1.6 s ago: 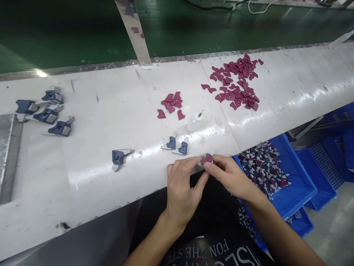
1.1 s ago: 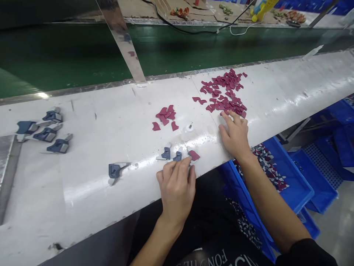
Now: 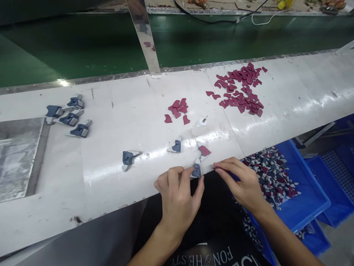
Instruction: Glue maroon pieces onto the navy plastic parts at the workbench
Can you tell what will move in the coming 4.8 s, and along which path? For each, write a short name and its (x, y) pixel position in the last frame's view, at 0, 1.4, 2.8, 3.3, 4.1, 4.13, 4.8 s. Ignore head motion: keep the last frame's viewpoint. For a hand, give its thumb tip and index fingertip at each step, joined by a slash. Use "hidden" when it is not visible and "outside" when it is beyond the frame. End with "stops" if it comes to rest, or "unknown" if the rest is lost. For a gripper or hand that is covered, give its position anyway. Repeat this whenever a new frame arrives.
navy and grey plastic part: (196, 171) (205, 165) (219, 179) (218, 180) (219, 177) (219, 177) (215, 176)
flat maroon piece: (215, 167) (208, 161) (217, 183) (218, 184) (219, 178) (219, 178) (216, 177)
left hand: (196, 174)/(193, 170) (207, 168)/(206, 165) (218, 190)/(218, 179) (221, 192)/(220, 179) (215, 188)/(218, 178) (215, 188)/(218, 178) (212, 185)/(214, 177)
right hand: (218, 169)/(212, 167) (206, 162)/(216, 169) (217, 173)/(214, 192) (216, 169)/(213, 190) (207, 178)/(215, 193) (207, 178)/(218, 193) (208, 178)/(221, 192)

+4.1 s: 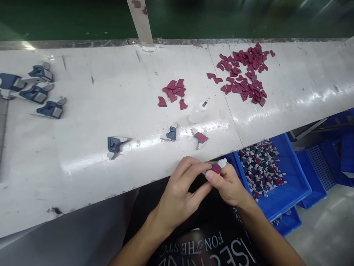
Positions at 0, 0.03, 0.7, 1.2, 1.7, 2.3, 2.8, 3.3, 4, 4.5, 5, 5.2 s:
navy and grey plastic part: (216, 168) (216, 168) (212, 167) (202, 149) (202, 135) stops
navy and grey plastic part: (171, 134) (171, 134) (171, 134) (171, 134) (169, 135) (201, 163) (203, 155) (202, 155) (218, 170) (211, 171) (211, 167) (215, 168)
flat maroon piece: (216, 169) (216, 169) (212, 168) (204, 148) (203, 135) stops
flat maroon piece: hidden hidden hidden hidden (225, 126) (219, 155) (210, 157) (205, 152) (216, 176) (210, 176) (214, 166) (218, 167)
left hand: (210, 179)/(215, 169) (210, 179)/(215, 169) (208, 176)/(211, 168) (202, 155)/(199, 149) (176, 140)/(163, 129) (201, 167)/(200, 162) (205, 159)/(201, 157) (205, 158)/(202, 158) (216, 180)/(215, 168) (214, 178)/(210, 178) (212, 179)/(213, 165) (214, 181)/(216, 166)
right hand: (203, 169)/(210, 184) (204, 169)/(213, 184) (204, 169)/(216, 183) (242, 114)/(239, 104) (232, 131)/(224, 127) (222, 158)/(218, 157) (208, 153)/(210, 157) (200, 155)/(210, 157) (212, 166)/(218, 182) (210, 165)/(220, 184) (204, 168)/(202, 185) (206, 170)/(206, 186)

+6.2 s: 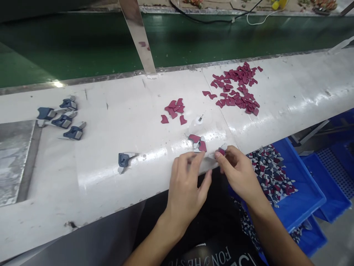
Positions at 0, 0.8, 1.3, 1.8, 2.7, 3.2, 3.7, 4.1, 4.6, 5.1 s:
navy and grey plastic part: (221, 152) (210, 146) (232, 143) hidden hidden hidden hidden hidden hidden hidden
navy and grey plastic part: (124, 160) (124, 160) (124, 160) (124, 161) (157, 159) (157, 159) (185, 159) (190, 166) (192, 164) (192, 164)
navy and grey plastic part: (74, 133) (74, 133) (74, 133) (74, 133) (71, 128) (167, 137) (189, 137) stops
clear glue bottle: (196, 125) (196, 125) (196, 125) (198, 127) (201, 130) (211, 135) (219, 149) (225, 142) (218, 151) (215, 153)
flat maroon piece: (221, 151) (212, 148) (235, 143) hidden hidden hidden hidden hidden hidden hidden
left hand: (206, 169)/(206, 151) (208, 161)/(210, 154) (192, 166)/(189, 154) (130, 166)/(113, 158) (105, 135)/(78, 126) (188, 160)/(176, 137) (191, 163)/(180, 161) (191, 173)/(187, 165) (195, 167)/(190, 166) (197, 166)/(191, 164)
right hand: (213, 153)/(218, 160) (207, 147)/(206, 139) (223, 146)/(220, 140) unknown

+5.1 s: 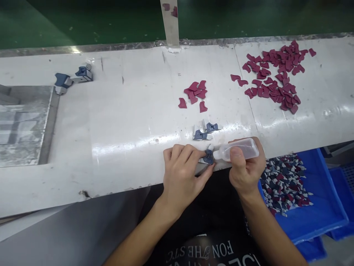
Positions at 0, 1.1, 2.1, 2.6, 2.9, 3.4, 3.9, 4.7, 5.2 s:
navy and grey plastic part: (207, 157) (208, 156) (216, 149) (223, 144) stops
navy and grey plastic part: (200, 135) (200, 135) (200, 135) (195, 153) (205, 162) (209, 156) stops
clear glue bottle: (239, 150) (242, 145) (266, 142) (267, 143) (257, 149) (242, 152) (248, 155) (243, 148) (264, 147)
left hand: (212, 160)/(206, 157) (209, 159)/(206, 158) (220, 157)/(213, 149) (198, 157)/(195, 153) (208, 166)/(203, 165) (213, 161)/(206, 159) (213, 161)/(206, 159) (212, 160)/(206, 159) (209, 158)/(203, 155)
right hand: (233, 145)/(231, 149) (233, 139)/(238, 147) (270, 136)/(254, 142) (268, 138)/(253, 143) (251, 146)/(242, 148) (234, 147)/(232, 149) (235, 151)/(239, 158) (234, 143)/(237, 152) (263, 141)/(250, 153)

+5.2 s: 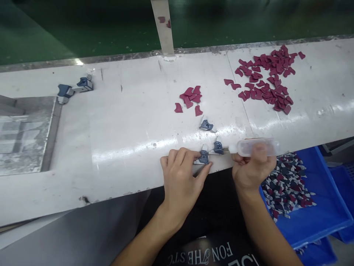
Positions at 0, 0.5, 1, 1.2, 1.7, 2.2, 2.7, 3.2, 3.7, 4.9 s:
navy and grey plastic part: (204, 157) (198, 151) (191, 144) (189, 141) stops
navy and grey plastic part: (206, 125) (206, 125) (210, 141) (201, 168) (203, 164) (203, 162) stops
clear glue bottle: (255, 148) (259, 145) (264, 144) (259, 144) (242, 156) (232, 157) (240, 160) (234, 153) (235, 156) (211, 117)
left hand: (205, 160)/(200, 158) (201, 135)/(207, 118) (207, 145)/(209, 140) (204, 166)/(202, 162) (206, 169)/(200, 164) (208, 165)/(199, 166) (207, 165)/(199, 166) (207, 165)/(199, 166) (207, 165)/(199, 165) (205, 162)/(198, 162)
right hand: (254, 142)/(244, 154) (262, 140)/(247, 146) (274, 137)/(251, 148) (267, 136)/(248, 149) (236, 152)/(233, 156) (224, 154)/(224, 158) (229, 155)/(233, 162) (225, 147)/(230, 156) (226, 152)/(228, 159) (238, 117)/(238, 95)

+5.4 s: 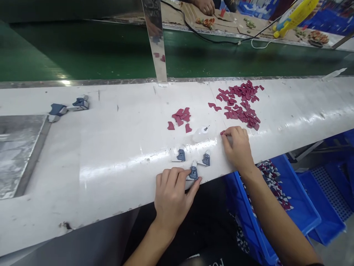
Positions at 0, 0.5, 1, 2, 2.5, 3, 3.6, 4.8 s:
navy and grey plastic part: (193, 173) (204, 176) (204, 170) (204, 171) (203, 172) (204, 171) (212, 178) (215, 187)
flat maroon piece: (223, 133) (221, 156) (215, 173) (207, 172) (205, 174) (206, 168) (212, 178) (213, 191)
left hand: (197, 175)/(190, 173) (207, 179)/(203, 175) (206, 173)/(202, 169) (206, 173)/(202, 170) (205, 174)/(202, 170) (206, 174)/(203, 172) (208, 186)/(210, 179) (214, 197)/(211, 182)
right hand: (224, 135)/(223, 137) (222, 166)/(220, 157) (222, 179)/(215, 174) (205, 167)/(206, 165) (205, 168)/(210, 175) (204, 168)/(211, 176) (202, 181)/(217, 198) (210, 183)/(209, 200)

